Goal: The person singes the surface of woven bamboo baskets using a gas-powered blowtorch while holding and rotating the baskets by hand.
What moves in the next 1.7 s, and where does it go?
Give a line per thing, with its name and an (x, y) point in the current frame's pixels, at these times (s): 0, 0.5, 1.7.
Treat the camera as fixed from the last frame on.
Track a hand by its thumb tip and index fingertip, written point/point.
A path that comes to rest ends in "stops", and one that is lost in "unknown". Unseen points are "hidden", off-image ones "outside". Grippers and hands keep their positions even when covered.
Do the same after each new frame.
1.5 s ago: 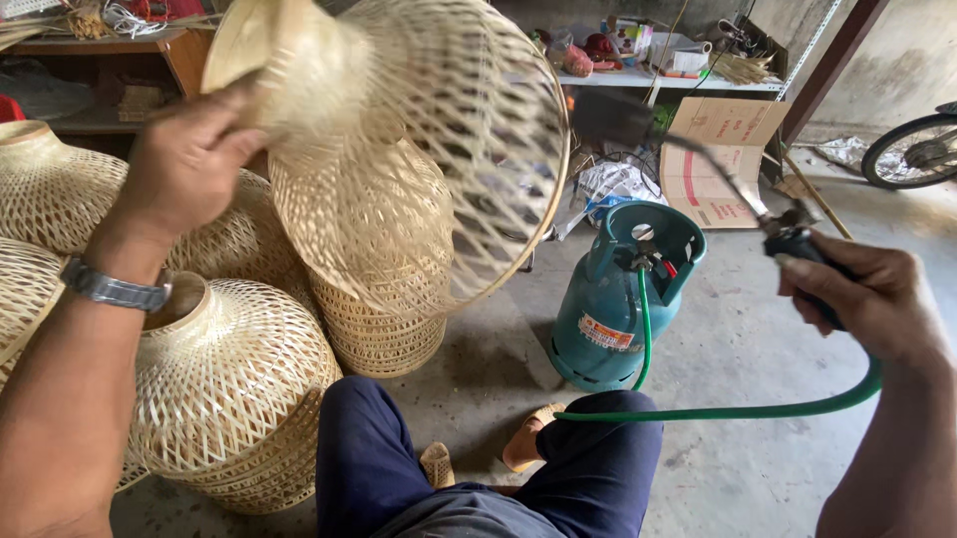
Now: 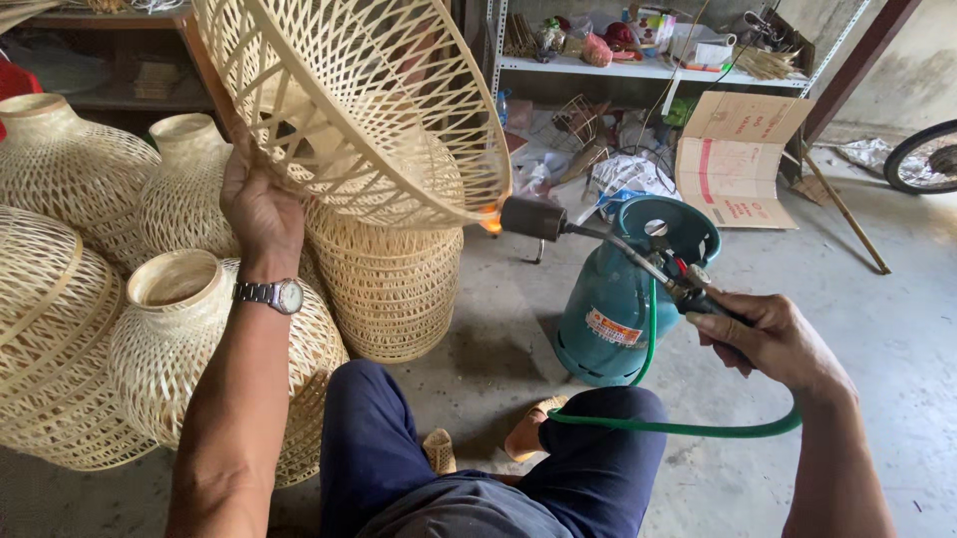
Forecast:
woven bamboo basket: (359, 108) (371, 97) (464, 143)
gas blowtorch with green hose: (646, 266) (631, 255) (701, 167)
left hand: (256, 147)/(259, 135) (261, 129)/(247, 108) (353, 125)/(352, 85)
right hand: (698, 318)/(692, 329) (687, 312)/(675, 306) (727, 245)/(718, 257)

